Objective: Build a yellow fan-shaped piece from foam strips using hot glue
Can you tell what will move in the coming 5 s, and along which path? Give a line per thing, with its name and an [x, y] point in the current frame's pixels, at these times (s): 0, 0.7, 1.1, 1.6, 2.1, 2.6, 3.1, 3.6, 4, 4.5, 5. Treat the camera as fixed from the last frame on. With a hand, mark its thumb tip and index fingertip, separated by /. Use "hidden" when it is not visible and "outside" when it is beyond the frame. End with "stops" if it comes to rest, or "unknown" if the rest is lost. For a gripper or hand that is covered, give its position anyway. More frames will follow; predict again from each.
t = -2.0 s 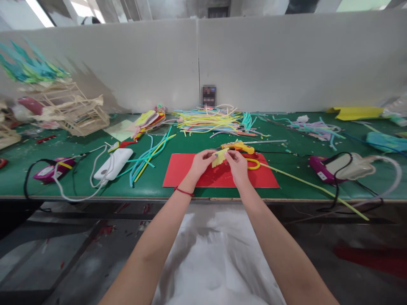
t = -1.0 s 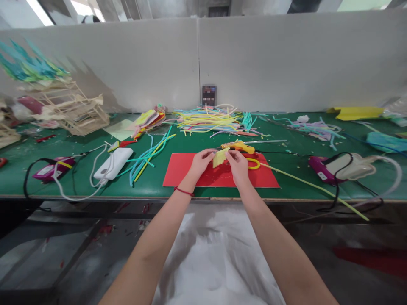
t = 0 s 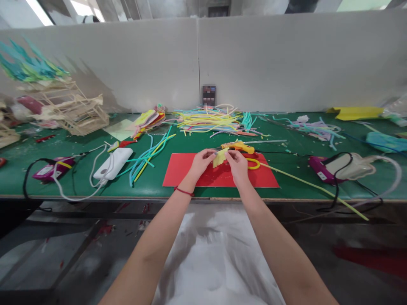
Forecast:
yellow fan-shaped piece: [220, 158] [221, 157] [219, 151] [219, 149] [215, 150] [220, 149] [217, 156] [219, 155] [214, 159] stops
left hand: [216, 154]/[217, 154] [215, 154]/[215, 155] [212, 151]/[211, 151] [217, 154]/[215, 152] [216, 153]/[214, 153] [211, 148]/[210, 147] [203, 146]/[207, 150] [209, 151]/[211, 152] [201, 153]/[204, 156] [201, 152]/[207, 155] [204, 152]/[209, 157]
right hand: [225, 152]/[226, 153] [228, 151]/[228, 151] [222, 153]/[221, 154] [222, 154]/[222, 153] [221, 155]/[223, 149] [227, 152]/[229, 150] [226, 152]/[226, 152] [229, 151]/[229, 151] [230, 150]/[230, 151] [244, 147]/[244, 147] [247, 146]/[248, 145]

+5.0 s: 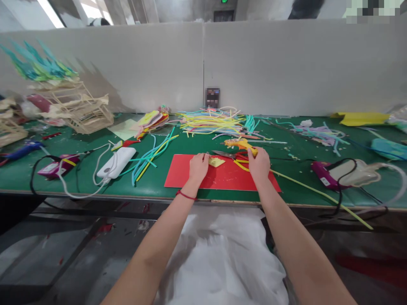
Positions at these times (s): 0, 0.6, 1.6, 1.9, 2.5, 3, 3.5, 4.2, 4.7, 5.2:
yellow hot glue gun: [242, 144] [244, 138] [234, 143] [249, 136] [249, 147] [256, 143] stops
short yellow strip: hidden hidden [220, 143] [218, 140] [212, 138] [212, 141] [211, 141] [226, 146] [232, 157] [237, 153]
yellow-handled scissors: [237, 159] [237, 159] [237, 159] [237, 159] [237, 159] [237, 159] [237, 158] [246, 154] stops
left hand: [207, 154]/[211, 159] [214, 154]/[218, 153] [218, 154]/[220, 155] [213, 153]/[217, 154] [209, 151]/[212, 152] [210, 150]/[211, 154] [208, 151]/[209, 154] [219, 156]/[218, 161] [222, 165]/[225, 170] [223, 160]/[226, 169]
right hand: [250, 149]/[251, 148] [253, 147]/[253, 144] [245, 150]/[245, 146] [259, 146]/[259, 144] [255, 151]/[259, 150] [248, 156]/[248, 152] [233, 166]/[230, 165] [244, 145]/[239, 147] stops

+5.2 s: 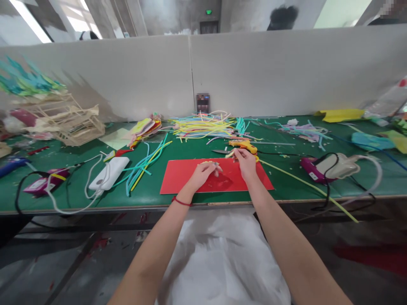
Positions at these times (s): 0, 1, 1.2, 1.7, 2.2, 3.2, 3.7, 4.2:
short yellow strip: [230, 155] [222, 178] [220, 179] [215, 178] [214, 178] [214, 179] [217, 173] [219, 170]
right hand: [234, 149]/[232, 151] [219, 162]/[217, 164] [219, 163]/[218, 165] [218, 161]/[218, 165] [220, 161]/[221, 166] stops

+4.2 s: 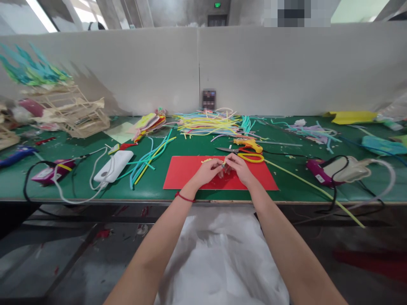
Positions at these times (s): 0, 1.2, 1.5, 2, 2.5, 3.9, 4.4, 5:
yellow fan-shaped piece: [208, 160] [208, 160] [208, 160] [208, 160] [212, 163] [216, 163] stops
short yellow strip: [223, 168] [224, 160] [226, 155] [223, 155] [221, 163] [220, 170] [222, 171] [223, 168]
left hand: [223, 167]/[225, 170] [215, 158]/[218, 155] [212, 159]/[218, 154] [211, 156]/[213, 155] [201, 158]/[204, 156] [212, 172]/[214, 164] [212, 172]/[215, 166] [205, 167]/[209, 160]
right hand: [224, 160]/[226, 163] [233, 154]/[234, 157] [240, 150]/[240, 154] [233, 152]/[234, 152] [221, 162]/[223, 165] [219, 169]/[221, 173] [224, 169]/[225, 171] [239, 167]/[239, 169]

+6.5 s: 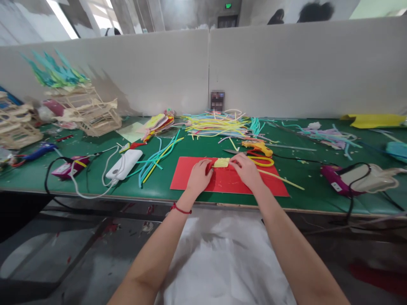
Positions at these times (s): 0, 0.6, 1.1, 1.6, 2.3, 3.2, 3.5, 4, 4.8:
long yellow strip: [267, 173] [266, 177] [266, 177] [261, 178] [254, 177] [259, 182] stops
left hand: [211, 168]/[212, 162] [214, 160]/[214, 158] [219, 162]/[221, 161] [214, 162]/[216, 163] [202, 158]/[207, 158] [221, 174]/[225, 165] [226, 178]/[226, 168] [223, 176]/[227, 172] [223, 177]/[226, 170]
right hand: [232, 162]/[230, 164] [238, 157]/[238, 159] [236, 158]/[236, 160] [227, 165]/[226, 167] [229, 168]/[230, 171] [227, 170]/[229, 174] stops

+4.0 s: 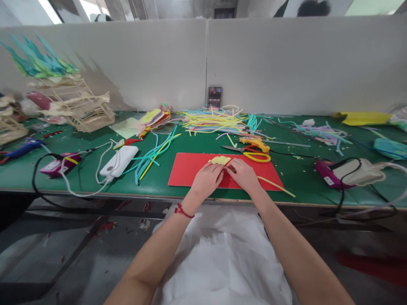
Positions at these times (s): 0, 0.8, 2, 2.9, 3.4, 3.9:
long yellow strip: [258, 177] [258, 177] [259, 177] [260, 180] [261, 158] [244, 148]

